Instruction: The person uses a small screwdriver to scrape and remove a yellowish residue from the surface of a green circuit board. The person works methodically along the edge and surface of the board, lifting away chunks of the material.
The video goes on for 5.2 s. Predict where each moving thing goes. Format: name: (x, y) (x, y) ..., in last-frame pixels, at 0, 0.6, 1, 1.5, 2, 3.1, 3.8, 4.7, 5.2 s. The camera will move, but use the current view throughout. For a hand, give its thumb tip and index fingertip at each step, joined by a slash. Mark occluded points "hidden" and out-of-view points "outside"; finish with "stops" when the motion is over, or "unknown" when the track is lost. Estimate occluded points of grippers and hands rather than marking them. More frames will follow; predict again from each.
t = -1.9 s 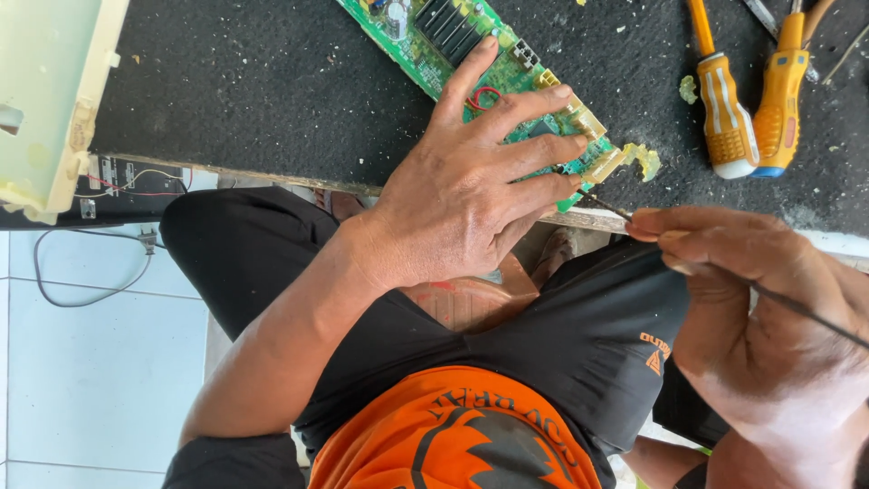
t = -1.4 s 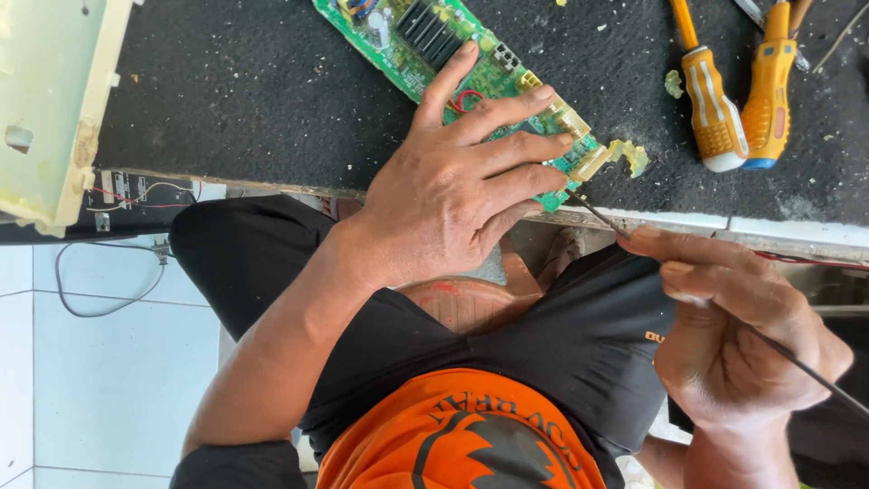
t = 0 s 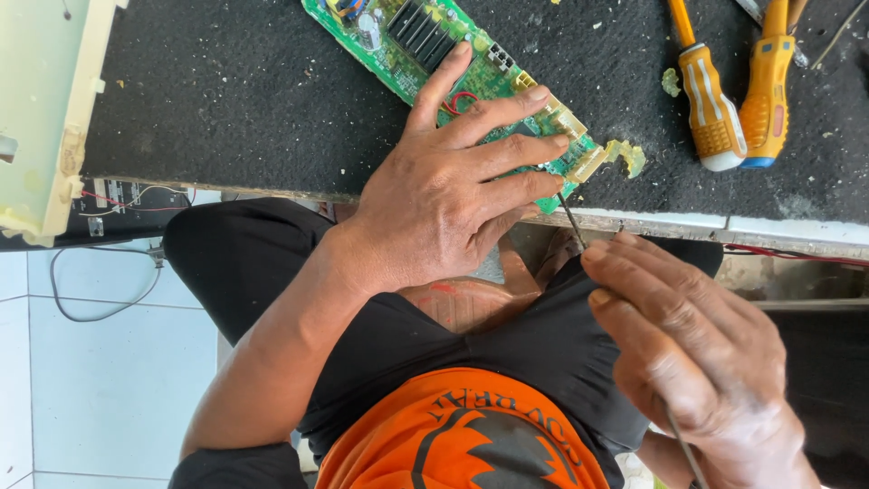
long thin screwdriver: (652, 380) (640, 375) (665, 373) (667, 369) (678, 361) (698, 345) (708, 355) (705, 363) (638, 349)
left hand: (546, 195)/(559, 185) (552, 200)/(563, 187) (548, 194)/(565, 187) (551, 197)/(569, 183) (548, 197)/(570, 184) (549, 190)/(562, 195) (571, 214)/(573, 176) (550, 203)/(530, 188) (554, 216)/(524, 177)
right hand: (624, 358)/(602, 306) (611, 312)/(605, 318) (635, 315)/(626, 313) (629, 309)/(624, 313) (646, 312)/(637, 317) (651, 292)/(633, 296) (668, 312)/(660, 311) (666, 330)/(674, 318) (608, 301)/(599, 297)

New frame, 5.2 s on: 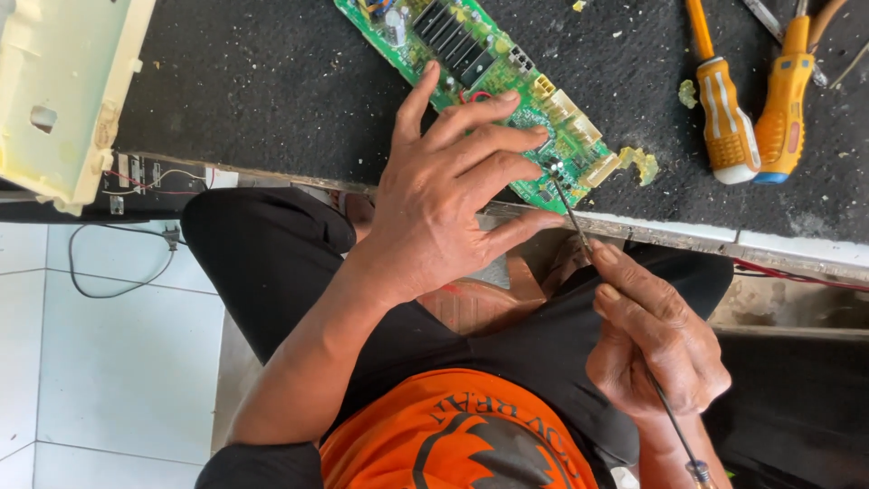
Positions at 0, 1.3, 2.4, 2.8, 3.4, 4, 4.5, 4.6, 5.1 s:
green circuit board: (445, 60) (445, 60) (445, 60) (445, 60) (445, 60) (444, 58) (446, 77) (442, 79) (451, 74)
long thin screwdriver: (638, 350) (612, 349) (571, 358) (557, 352) (598, 367) (644, 395) (668, 425) (639, 439) (708, 428)
left hand: (563, 216)/(536, 175) (561, 215)/(546, 166) (556, 210)/(535, 181) (543, 198)/(534, 181) (544, 205)/(548, 171) (511, 191)/(576, 115) (555, 137)/(586, 150) (544, 145)/(581, 153) (552, 111)/(576, 116)
right hand: (611, 302)/(602, 297) (612, 303)/(585, 296) (555, 309)/(551, 297) (546, 290)/(540, 281) (578, 315)/(574, 306) (619, 324)/(612, 320) (652, 396)/(648, 392) (596, 416)/(596, 379) (662, 389)/(671, 361)

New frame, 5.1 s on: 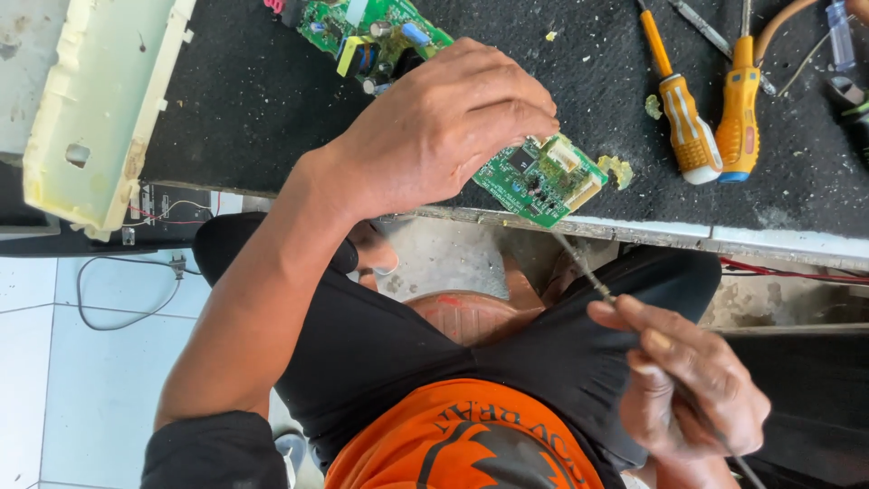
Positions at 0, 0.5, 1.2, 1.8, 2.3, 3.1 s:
green circuit board: (437, 98) (440, 111) (470, 85) (463, 85) (461, 93) (440, 89)
long thin screwdriver: (686, 397) (727, 320) (653, 381) (608, 379) (591, 375) (550, 389)
left hand: (527, 125)/(547, 127) (529, 125)/(561, 132) (512, 156)/(538, 197) (495, 166)/(548, 166) (499, 249)/(500, 243) (441, 279)/(414, 221)
right hand: (643, 365)/(649, 340) (694, 291)/(679, 243) (623, 352)/(609, 320) (586, 366)/(574, 324) (572, 343)/(554, 328) (534, 357)/(524, 328)

